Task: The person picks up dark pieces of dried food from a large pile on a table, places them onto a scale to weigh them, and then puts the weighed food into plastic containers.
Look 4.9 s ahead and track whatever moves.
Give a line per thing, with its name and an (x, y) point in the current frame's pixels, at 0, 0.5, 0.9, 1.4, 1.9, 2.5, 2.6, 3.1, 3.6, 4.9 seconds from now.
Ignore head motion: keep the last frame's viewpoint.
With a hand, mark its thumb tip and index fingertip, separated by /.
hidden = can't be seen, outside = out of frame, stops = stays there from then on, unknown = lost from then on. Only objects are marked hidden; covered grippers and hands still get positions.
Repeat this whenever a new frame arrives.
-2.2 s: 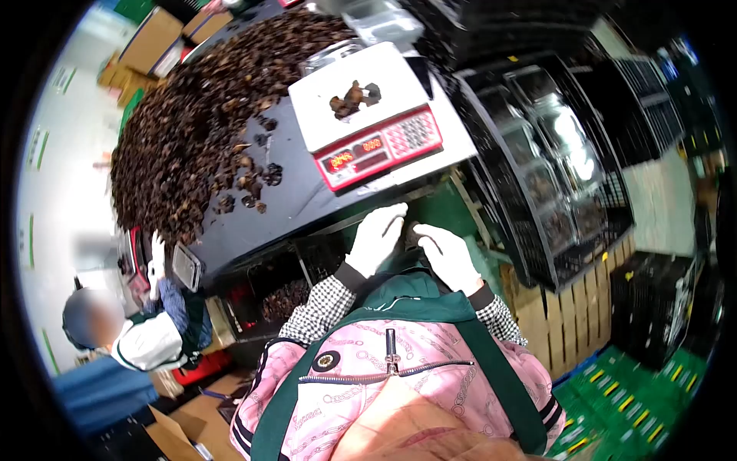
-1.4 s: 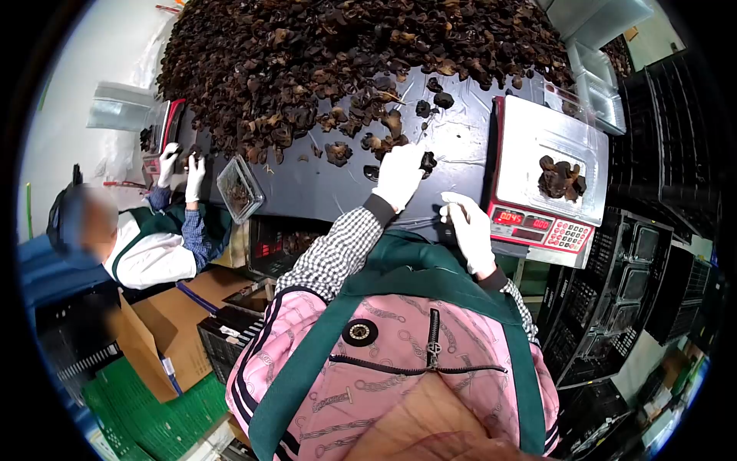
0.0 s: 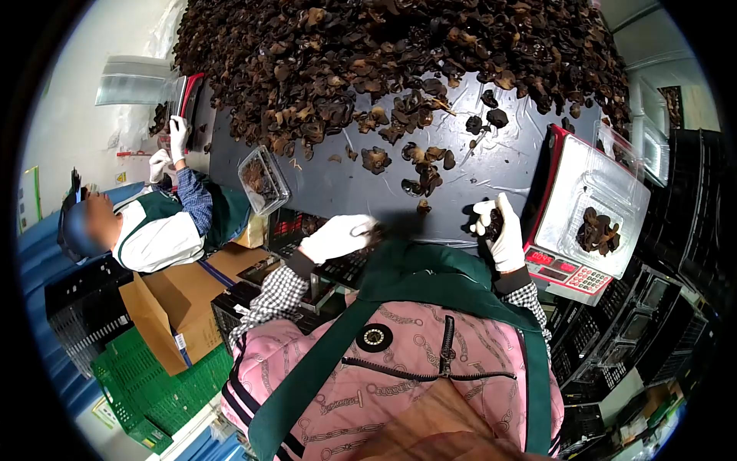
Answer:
handful of dark dried mushrooms: (493, 224) (472, 221) (472, 206) (483, 200) (495, 168) (507, 131) (504, 147) (479, 202) (600, 254) (603, 236)
left hand: (368, 240)/(376, 224) (415, 102)/(410, 91) (465, 175)/(467, 169) (429, 151)/(433, 146) (404, 199)/(404, 189) (490, 105)/(491, 98) (487, 112)/(494, 105) (442, 114)/(436, 95) (584, 185)/(587, 166) (372, 122)/(377, 108)
right hand: (499, 195)/(478, 208) (467, 196)/(457, 185) (473, 183)/(464, 172) (484, 176)/(482, 183) (503, 119)/(506, 113) (504, 128)/(508, 119) (502, 144)/(500, 139) (478, 196)/(476, 187) (616, 247)/(623, 232) (452, 147)/(449, 138)

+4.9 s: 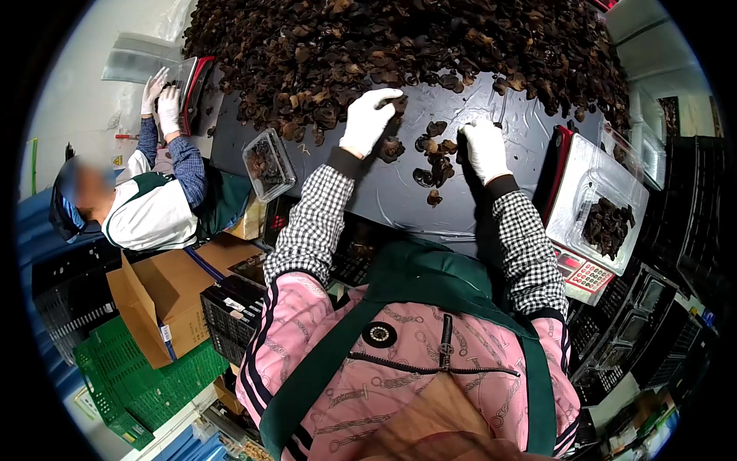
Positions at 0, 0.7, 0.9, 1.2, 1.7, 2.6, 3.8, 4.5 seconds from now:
round tan dried mushroom piece: hidden (469, 218) (470, 224) (469, 225) (474, 218) (484, 218) (592, 240) (635, 252)
brown dried mushroom clump: (390, 149) (389, 147) (388, 146) (411, 160) hidden hidden hidden hidden
left hand: (391, 107)/(397, 94) (423, 165)/(422, 140) (386, 153)/(388, 132) (401, 167)/(414, 141) (381, 190)/(382, 182) (457, 163)/(460, 143) (523, 162)/(526, 152) (622, 205)/(619, 191)
right hand: (465, 139)/(463, 130) (476, 196)/(466, 198) (473, 204)/(464, 201) (473, 203)/(462, 198) (467, 204)/(463, 194) (477, 211)/(475, 201) (586, 244)/(599, 228) (652, 240)/(651, 231)

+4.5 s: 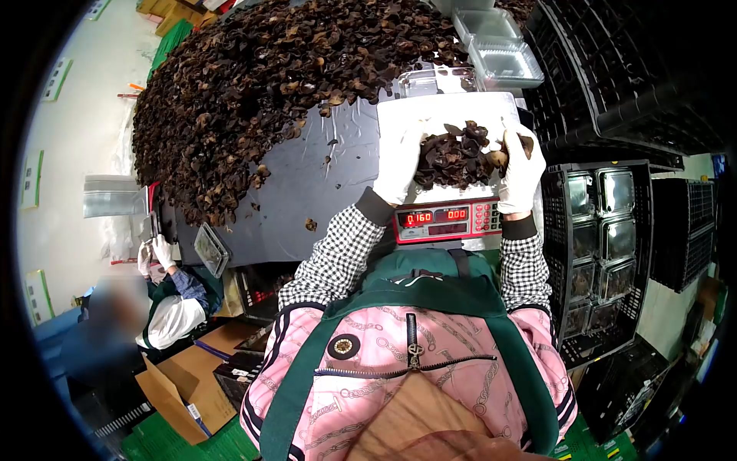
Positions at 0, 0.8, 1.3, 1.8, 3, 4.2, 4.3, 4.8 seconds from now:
round tan dried mushroom piece: (499, 159) (511, 184) (518, 209) (513, 224) (523, 219) hidden hidden hidden
left hand: (425, 128)/(426, 119) (424, 181)/(424, 141) (404, 162)/(402, 140) (397, 155)/(400, 142) (396, 125)/(398, 111) (430, 168)/(430, 149) (416, 173)/(417, 161) (405, 203)/(404, 194)
right hand: (510, 131)/(507, 124) (527, 157)/(524, 151) (555, 186)/(526, 179) (531, 194)/(521, 187) (554, 196)/(523, 193) (533, 150)/(534, 131) (550, 172)/(548, 154) (438, 254)/(454, 256)

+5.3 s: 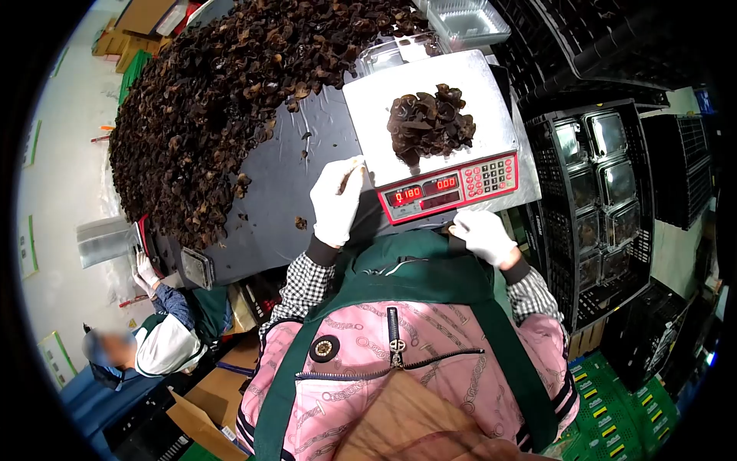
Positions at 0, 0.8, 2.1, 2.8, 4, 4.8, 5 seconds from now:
clear plastic clamshell container: (430, 120) (430, 119) (529, 130) (454, 120) (455, 120) (476, 115) (554, 156)
left hand: (359, 171)/(358, 162) (350, 21)/(368, 32) (500, 151)/(498, 145) (430, 175)/(396, 124) (425, 157)/(414, 143) (447, 162)/(447, 157) (519, 185)/(523, 182)
right hand: (453, 229)/(460, 227) (521, 140)/(510, 128) (575, 173)/(572, 167) (513, 131)/(505, 129) (511, 137)/(505, 133) (529, 150)/(519, 151) (568, 181)/(565, 181)

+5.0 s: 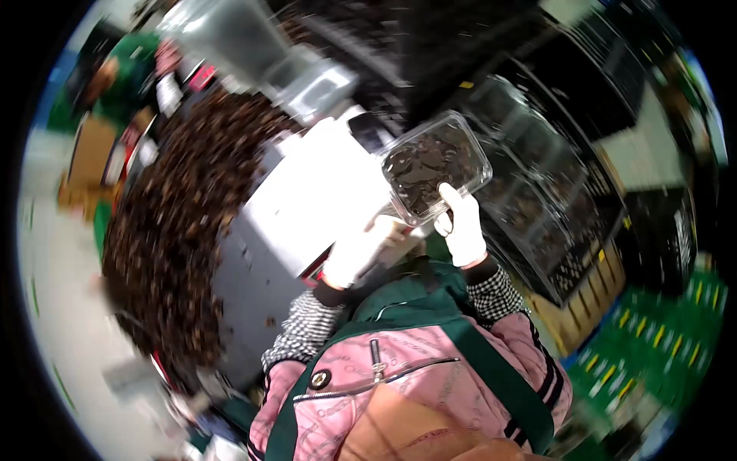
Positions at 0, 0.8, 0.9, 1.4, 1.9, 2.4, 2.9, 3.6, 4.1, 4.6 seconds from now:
clear plastic clamshell container: (435, 168) (585, 208) (586, 209) hidden hidden hidden hidden hidden hidden hidden
clear plastic clamshell container: (319, 92) (323, 87) (323, 84) (317, 198) (306, 211) stops
round tan dried mushroom piece: hidden hidden hidden hidden (325, 198) (345, 204) stops
handful of brown dried mushrooms: hidden hidden hidden hidden hidden hidden (216, 316) (230, 300) (248, 306) (241, 301)
left hand: (391, 225)/(398, 218) (329, 93)/(323, 94) (322, 85)/(322, 90) (333, 224)/(336, 213) (257, 294)/(253, 289) (235, 307)/(227, 294) (268, 365)/(269, 360) (224, 305)/(221, 299) (190, 323)/(191, 343) (213, 287)/(201, 286)
right hand: (441, 191)/(441, 191) (600, 201)/(613, 207) (603, 200)/(615, 205) (422, 151)/(411, 144) (302, 216)/(297, 201) (264, 325)/(252, 325) (239, 330)/(233, 329) (237, 297)/(231, 292) (246, 291)/(248, 300) (236, 292)/(240, 298)

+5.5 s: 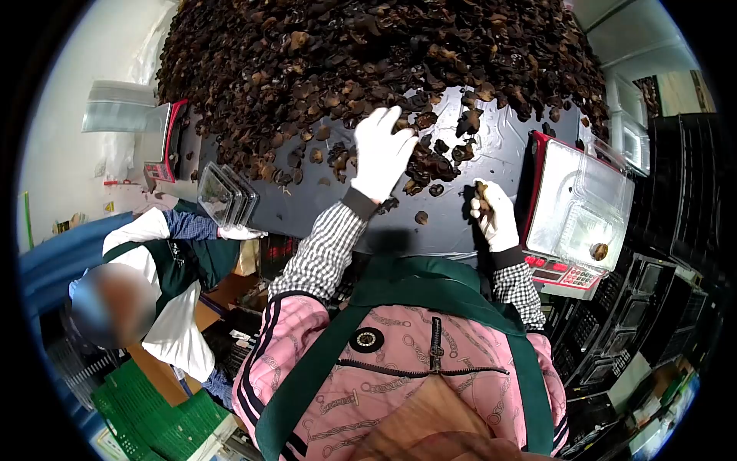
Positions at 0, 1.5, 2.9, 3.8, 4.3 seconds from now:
handful of brown dried mushrooms: (483, 201) (492, 178) (588, 238) stops
left hand: (414, 142)/(409, 132) (473, 161)/(486, 139) (435, 216)/(448, 195) (397, 147)/(394, 141) (426, 182)/(421, 175)
right hand: (486, 188)/(477, 183) (487, 187)/(489, 173) (482, 196)/(485, 181) (492, 225)/(482, 212) (447, 221)/(451, 211)

